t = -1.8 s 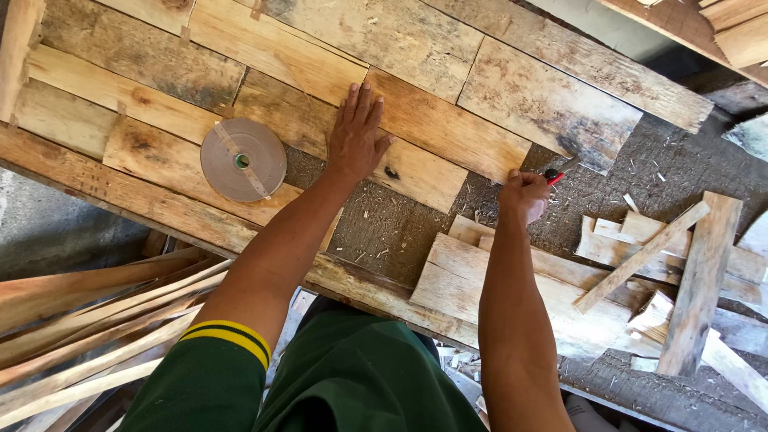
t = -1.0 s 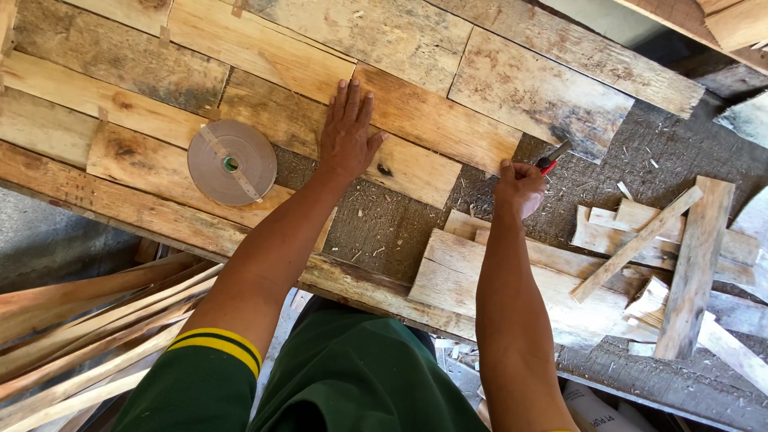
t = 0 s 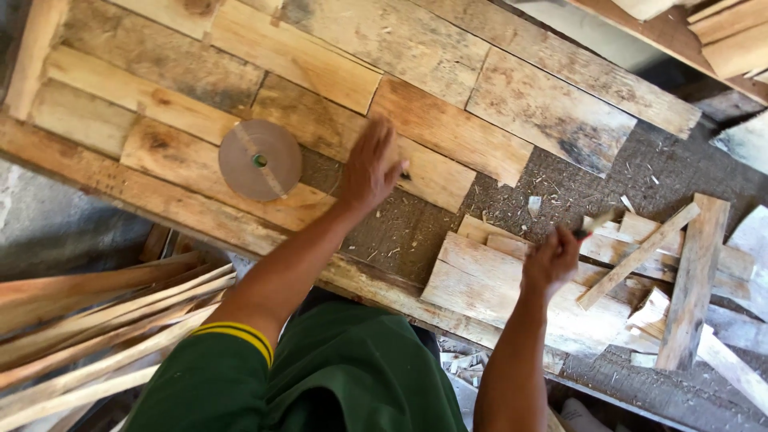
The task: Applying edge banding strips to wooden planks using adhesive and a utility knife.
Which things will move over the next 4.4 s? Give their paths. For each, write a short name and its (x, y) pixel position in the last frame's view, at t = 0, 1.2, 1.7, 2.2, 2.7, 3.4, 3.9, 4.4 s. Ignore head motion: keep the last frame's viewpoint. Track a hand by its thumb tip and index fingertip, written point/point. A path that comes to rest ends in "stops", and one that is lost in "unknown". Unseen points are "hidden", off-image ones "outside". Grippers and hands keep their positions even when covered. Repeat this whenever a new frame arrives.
red utility knife: (588, 228) (457, 284) (379, 247) (349, 219) (379, 240) (363, 228) (400, 237) (441, 343)
strip of brown paper tape: hidden (301, 109) (312, 144) (320, 164) (330, 184) (333, 189) (320, 200) (400, 336)
left hand: (404, 159)/(389, 121) (320, 159)/(322, 154) (320, 197)/(329, 179) (331, 220)/(337, 197) (328, 207)/(334, 200) (335, 226)/(342, 206) (327, 230)/(334, 215) (414, 333)/(413, 325)
right hand: (553, 235)/(554, 226) (455, 298)/(454, 285) (393, 252)/(388, 244) (382, 224)/(362, 215) (398, 246)/(388, 235) (395, 235)/(377, 225) (413, 256)/(414, 240) (412, 346)/(413, 331)

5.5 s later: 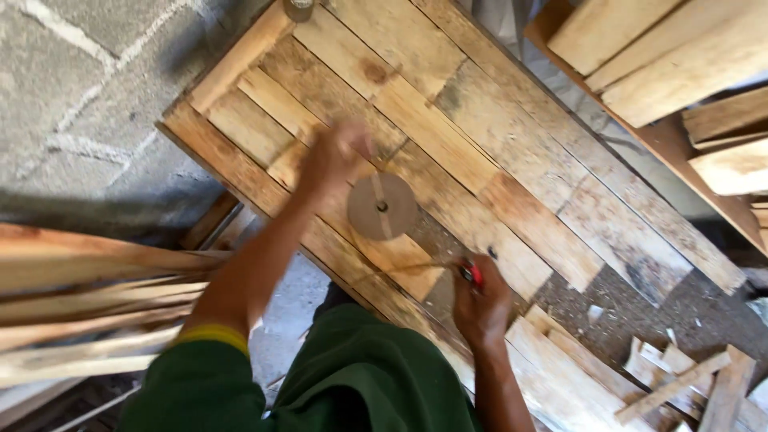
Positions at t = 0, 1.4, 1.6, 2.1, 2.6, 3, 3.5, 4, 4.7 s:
red utility knife: (472, 274) (512, 256) (522, 272) (539, 298) (536, 294) (526, 273) (519, 267) (523, 269) (525, 274)
yellow cup with sponge: (299, 7) (391, 3) (449, 65) (486, 94) (477, 103) (472, 111) (475, 110) (489, 109) (509, 115)
strip of brown paper tape: (408, 268) (456, 234) (465, 246) (484, 271) (484, 268) (478, 252) (470, 248) (473, 249) (476, 253)
left hand: (372, 147)/(367, 131) (402, 41)/outside (451, 99)/(451, 15) (475, 128)/(491, 48) (466, 135)/(482, 73) (465, 147)/(483, 77) (468, 139)/(478, 86) (479, 137)/(490, 84) (495, 143)/(513, 92)
right hand: (459, 266)/(457, 261) (491, 245)/(493, 248) (501, 259)/(503, 263) (518, 286)/(517, 292) (516, 281)/(515, 287) (509, 264)/(508, 270) (500, 260)/(500, 266) (504, 261)/(503, 268) (507, 266)/(507, 270)

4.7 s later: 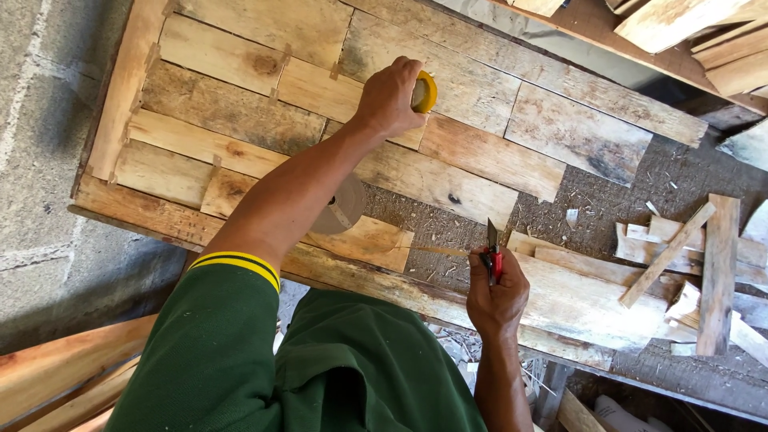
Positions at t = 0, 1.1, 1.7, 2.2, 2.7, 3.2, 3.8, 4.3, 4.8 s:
red utility knife: (493, 253) (493, 250) (488, 189) (434, 77) (423, 77) (417, 75) (448, 50) (446, 56) (448, 60)
yellow cup with sponge: (421, 92) (417, 90) (403, 102) (403, 102) (401, 116) stops
strip of brown paper tape: (442, 251) (440, 248) (438, 200) (386, 123) (378, 146) (383, 145) (401, 103) (378, 118) (405, 104)
left hand: (420, 122)/(416, 66) (425, 129)/(409, 55) (430, 130)/(433, 131) (353, 149)/(346, 150) (413, 125)/(400, 111) (417, 123)/(410, 102) (409, 92)/(410, 77) (401, 97)/(408, 97) (402, 109)/(402, 104)
right hand: (474, 253)/(476, 255) (474, 251)/(476, 255) (467, 195)/(464, 204) (426, 96)/(436, 100) (422, 101)/(430, 98) (419, 98)/(427, 96) (437, 80)/(444, 86) (418, 77)/(427, 74) (423, 82)/(426, 88)

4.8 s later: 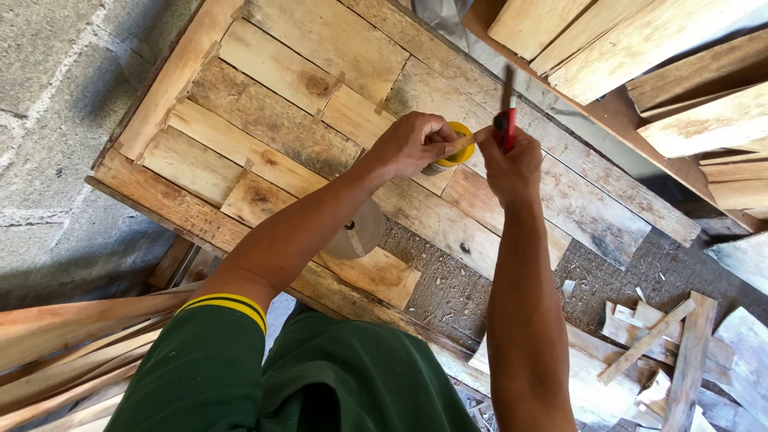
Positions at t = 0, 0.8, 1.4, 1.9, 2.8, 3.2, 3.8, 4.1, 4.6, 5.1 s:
red utility knife: (508, 116) (467, 116) (567, 87) (646, 107) (491, 115) (481, 119) (510, 167) (456, 277) (452, 293) (465, 298)
strip of brown paper tape: (456, 145) (416, 163) (501, 120) (551, 146) (430, 163) (419, 179) (411, 171) (414, 204) (442, 231) (450, 225)
left hand: (451, 149)/(451, 144) (453, 157)/(443, 142) (453, 160)/(450, 134) (458, 133)/(449, 114) (434, 162)/(431, 164) (433, 165)/(431, 168) (398, 185)/(400, 187) (405, 216)/(405, 216) (438, 237)/(437, 239) (446, 233)/(446, 236)
right hand: (479, 131)/(479, 136) (464, 135)/(468, 132) (563, 92)/(563, 95) (602, 122)/(596, 137) (453, 136)/(484, 124) (439, 143)/(476, 134) (509, 177)/(507, 174) (461, 286)/(468, 275) (471, 267)/(474, 270) (463, 207)/(462, 208)

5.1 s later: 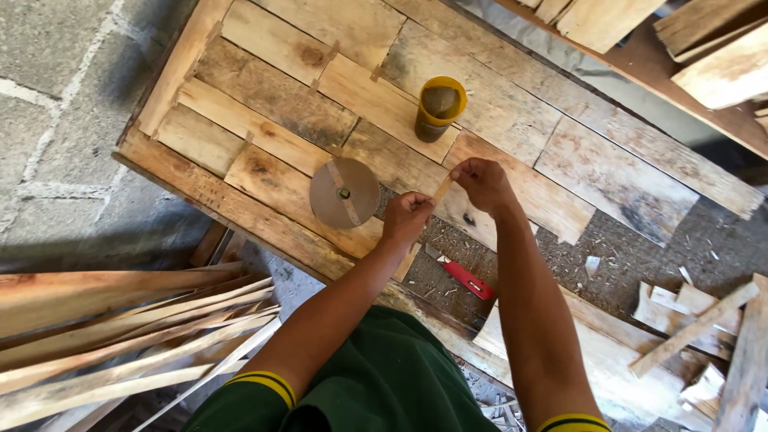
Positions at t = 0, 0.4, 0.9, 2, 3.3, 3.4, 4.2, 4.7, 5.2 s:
strip of brown paper tape: (439, 193) (441, 172) (438, 170) (440, 170) (436, 175) (435, 176) (432, 186) stops
left hand: (434, 202)/(435, 205) (437, 179)/(436, 189) (434, 176)/(433, 188) (435, 177)/(432, 186) (437, 176)/(433, 186) (437, 175)/(432, 185) (432, 178)/(433, 180) (435, 173)/(437, 177) (437, 171)/(436, 178)
right hand: (453, 174)/(454, 176) (451, 159)/(450, 157) (447, 157)/(447, 159) (449, 154)/(451, 157) (438, 171)/(461, 146) (439, 173)/(460, 146) (508, 203)/(528, 195) (500, 243)/(533, 235) (498, 243)/(533, 234)

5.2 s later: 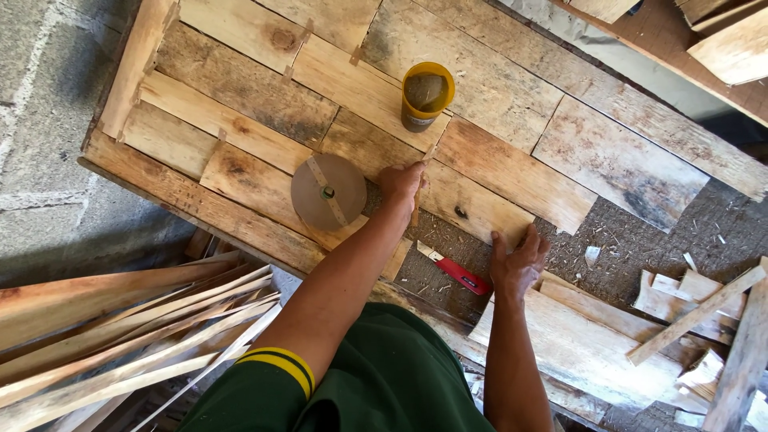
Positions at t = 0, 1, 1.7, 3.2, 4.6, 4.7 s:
red utility knife: (455, 270) (458, 250) (441, 170) (451, 130) (470, 141) (496, 170)
strip of brown paper tape: (421, 180) (415, 182) (405, 192) (406, 199) stops
right hand: (492, 237)/(530, 227) (454, 259)/(455, 255) (452, 181)/(452, 165) (425, 147)/(450, 150) (446, 151)/(460, 154) (477, 173)/(489, 175)

